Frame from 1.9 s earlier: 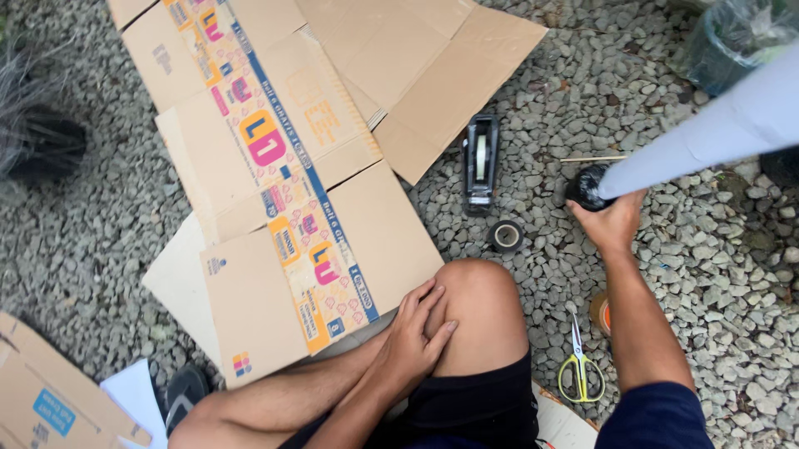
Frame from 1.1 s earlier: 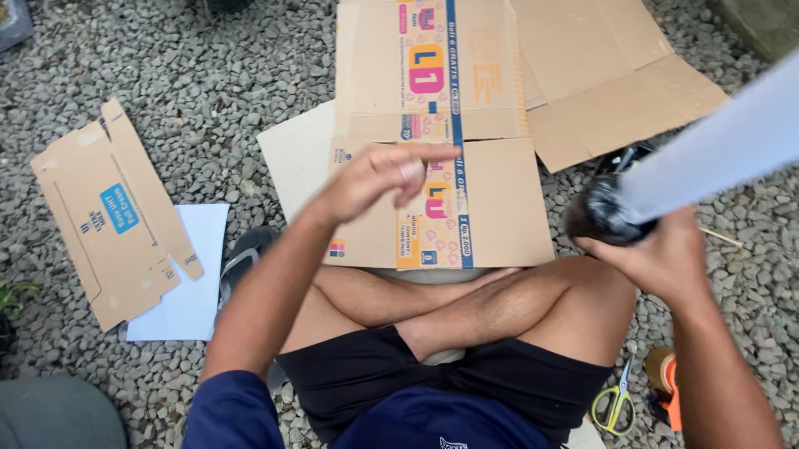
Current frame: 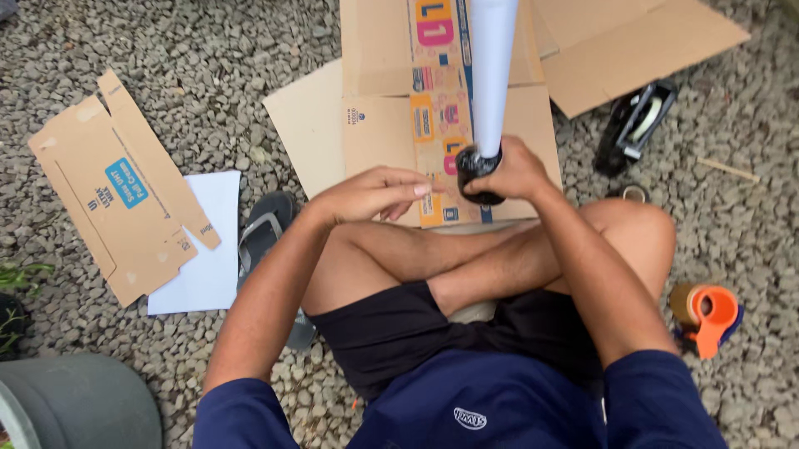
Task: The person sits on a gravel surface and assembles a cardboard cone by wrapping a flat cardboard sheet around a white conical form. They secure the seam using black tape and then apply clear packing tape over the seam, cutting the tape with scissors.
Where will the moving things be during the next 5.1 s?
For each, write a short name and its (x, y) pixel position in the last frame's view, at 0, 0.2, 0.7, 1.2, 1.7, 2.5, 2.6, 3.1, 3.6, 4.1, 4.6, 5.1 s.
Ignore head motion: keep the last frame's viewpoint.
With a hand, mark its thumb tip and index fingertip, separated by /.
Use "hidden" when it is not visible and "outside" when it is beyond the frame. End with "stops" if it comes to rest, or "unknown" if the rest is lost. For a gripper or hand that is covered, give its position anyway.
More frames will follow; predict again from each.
white paper cone with black wrapped base: (492, 69) (504, 92) (547, 53) (462, 41) (442, 76) (429, 58) (432, 59) (445, 79) (445, 106) (448, 107) (447, 98) (445, 90)
large flattened cardboard box with colorful printed stripe: (418, 69) (418, 69) (418, 69) (418, 69) (397, 92) (390, 62) (392, 64) (397, 75) (407, 95) (405, 92) (403, 85) (401, 78)
left hand: (423, 191)/(443, 191) (417, 211)/(434, 186) (377, 10)/outside (382, 141)/(363, 113) (376, 194)/(344, 190) (392, 171)/(387, 159) (393, 171)/(389, 160) (398, 170)/(389, 159) (398, 172)/(390, 161) (397, 171)/(392, 160) (395, 173)/(390, 162) (379, 177)/(369, 168)
right hand: (469, 191)/(475, 156) (480, 186)/(495, 149) (511, 162)/(522, 128) (452, 200)/(452, 183) (441, 210)/(449, 195) (435, 197)/(444, 186) (437, 196)/(445, 184) (444, 210)/(448, 190) (444, 211)/(454, 196) (444, 220)/(452, 210) (443, 220)/(450, 209) (444, 221)/(454, 198)

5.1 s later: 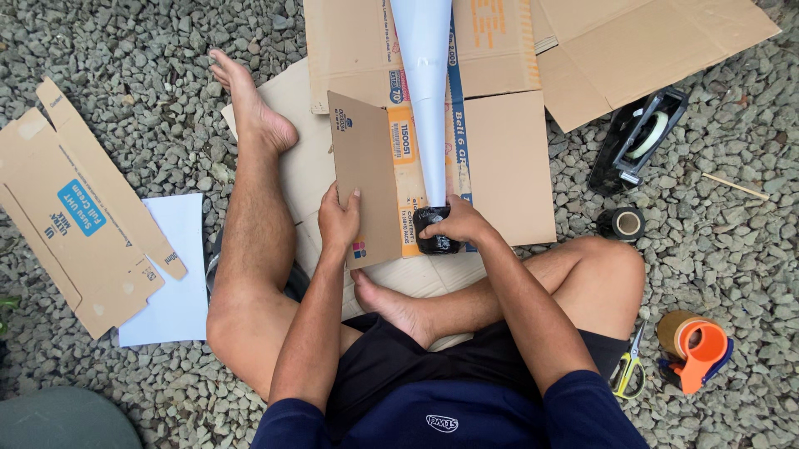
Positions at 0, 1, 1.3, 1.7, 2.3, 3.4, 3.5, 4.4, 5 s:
white paper cone with black wrapped base: (427, 90) (423, 87) (424, 88) (424, 91) (425, 117) (428, 108) stops
large flattened cardboard box with colorful printed stripe: (377, 75) (372, 70) (374, 71) (376, 74) (383, 97) stops
left hand: (355, 191)/(344, 179) (394, 194)/(376, 159) (400, 193)/(381, 159) (383, 193)/(359, 165) (425, 229)/(400, 209) (434, 237)/(421, 224) (434, 237)/(420, 223) (426, 237)/(407, 219) (411, 242)/(386, 207)
right hand: (425, 238)/(439, 208) (425, 236)/(433, 214) (425, 236)/(434, 215) (420, 235)/(440, 212) (451, 233)/(460, 225) (451, 232)/(455, 230) (451, 232)/(456, 229) (447, 239)/(454, 229) (636, 299)/(642, 292)

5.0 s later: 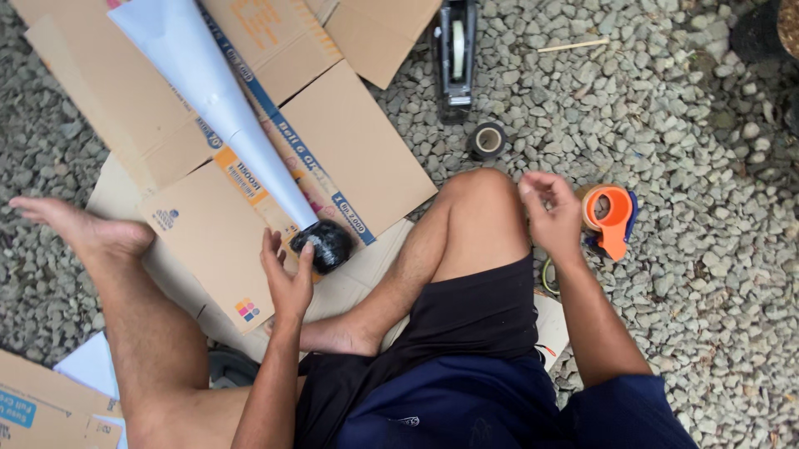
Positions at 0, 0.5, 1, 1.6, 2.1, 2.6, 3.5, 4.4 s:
orange and blue handheld tape dispenser: (612, 221) (607, 214) (636, 207) (417, 286) (427, 317) (395, 340) (458, 268) (490, 250)
brown packing tape roll: (592, 203) (585, 203) (615, 191) (386, 262) (414, 239) (401, 262) (369, 291) (366, 261)
left hand: (308, 248)/(266, 230) (334, 271)/(326, 248) (354, 291)/(351, 269) (336, 326)/(342, 284) (328, 366)/(316, 316) (348, 393)/(318, 298) (359, 318)/(324, 259) (334, 250)/(366, 234)
right hand: (524, 185)/(527, 176) (622, 221)/(611, 207) (644, 217)/(636, 199) (451, 294)/(427, 258) (439, 276)/(426, 265) (442, 291)/(415, 274) (441, 325)/(417, 251) (497, 287)/(506, 247)

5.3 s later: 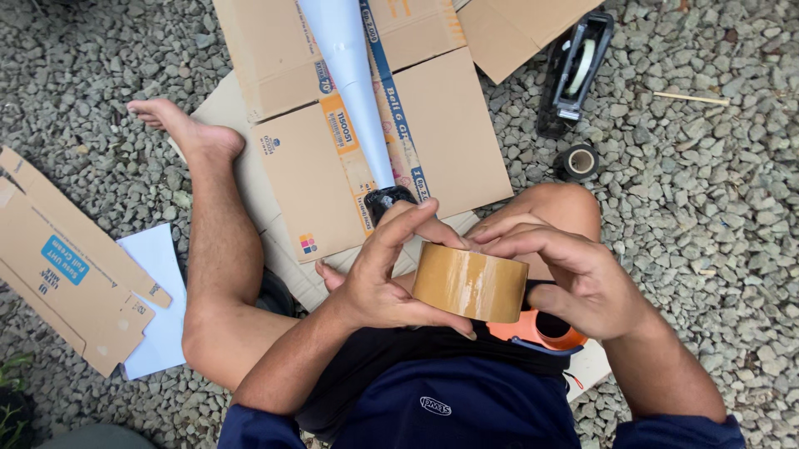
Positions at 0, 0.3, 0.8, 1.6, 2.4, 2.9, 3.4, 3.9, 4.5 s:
brown packing tape roll: (471, 283) (470, 272) (462, 273) (444, 262) (449, 282) (449, 280) (434, 254) (448, 274) (447, 310)
left hand: (463, 330)/(430, 205) (449, 316)/(446, 218) (451, 320)/(451, 222) (456, 304)/(444, 211) (442, 303)/(454, 232) (434, 319)/(447, 232) (442, 303)/(445, 217) (466, 328)/(444, 228) (469, 375)/(450, 245)
right hand: (536, 295)/(500, 254) (531, 277)/(503, 265) (518, 280)/(494, 267) (461, 304)/(466, 233) (499, 302)/(477, 257) (495, 300)/(472, 274) (591, 235)/(561, 131) (487, 286)/(479, 230) (493, 307)/(502, 300)

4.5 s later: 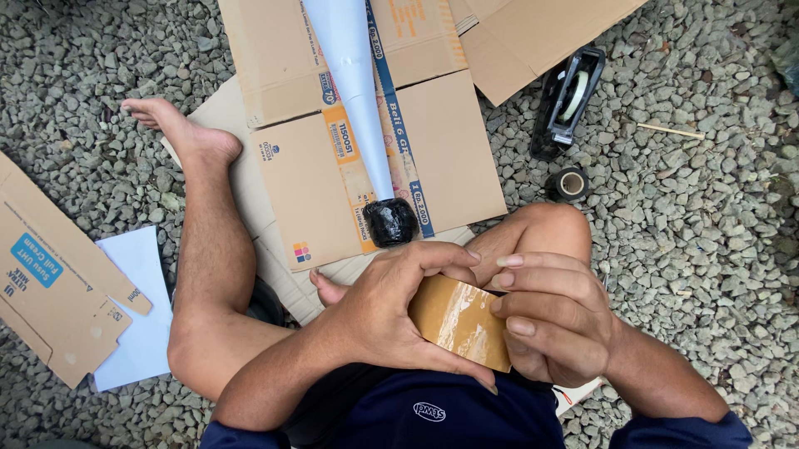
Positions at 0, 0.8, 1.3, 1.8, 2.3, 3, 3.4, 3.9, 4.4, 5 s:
brown packing tape roll: (459, 323) (466, 331) (472, 335) (468, 334) (463, 333) (466, 327) (462, 335) (469, 341) (462, 335) (467, 334)
left hand: (477, 387)/(465, 260) (482, 393)/(471, 277) (488, 396)/(470, 285) (485, 397)/(472, 287) (481, 394)/(468, 288) (489, 383)/(475, 287) (483, 396)/(464, 291) (490, 395)/(477, 300) (487, 391)/(466, 294) (491, 385)/(473, 296)
right hand: (503, 321)/(514, 314) (509, 335)/(537, 336) (515, 352)/(549, 340) (504, 348)/(537, 342) (515, 352)/(502, 317) (520, 352)/(502, 307) (513, 348)/(509, 312) (499, 341)/(499, 321) (503, 352)/(510, 314) (492, 333)/(502, 310)

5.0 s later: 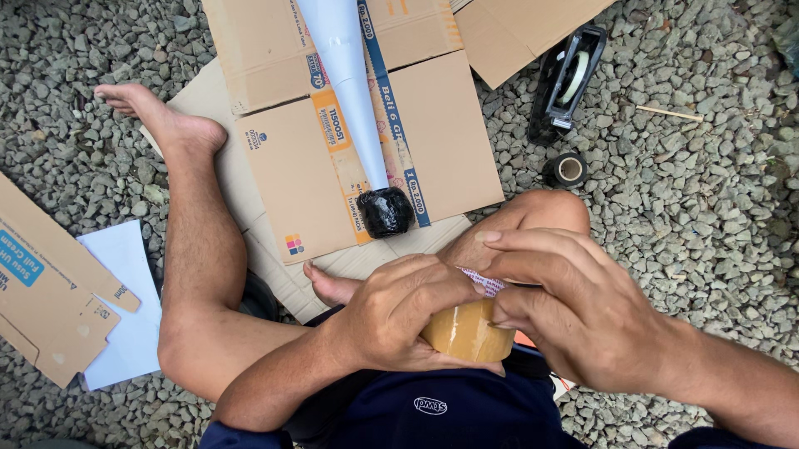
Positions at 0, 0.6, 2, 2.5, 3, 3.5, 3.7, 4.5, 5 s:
brown packing tape roll: (469, 327) (465, 328) (461, 324) (461, 339) (449, 345) (445, 333) (445, 331) (449, 353) (448, 352)
left hand: (495, 378)/(476, 288) (491, 386)/(464, 285) (463, 377)/(460, 246) (456, 376)/(457, 261) (444, 375)/(445, 274) (448, 369)/(443, 265) (452, 368)/(446, 265) (454, 364)/(461, 279) (436, 337)/(445, 282)
right hand: (495, 324)/(505, 301) (501, 346)/(513, 308) (489, 346)/(470, 313) (491, 330)/(491, 323) (493, 337)/(481, 312) (479, 346)/(471, 300) (477, 337)/(470, 296) (476, 323)/(486, 310) (485, 303)/(511, 296)

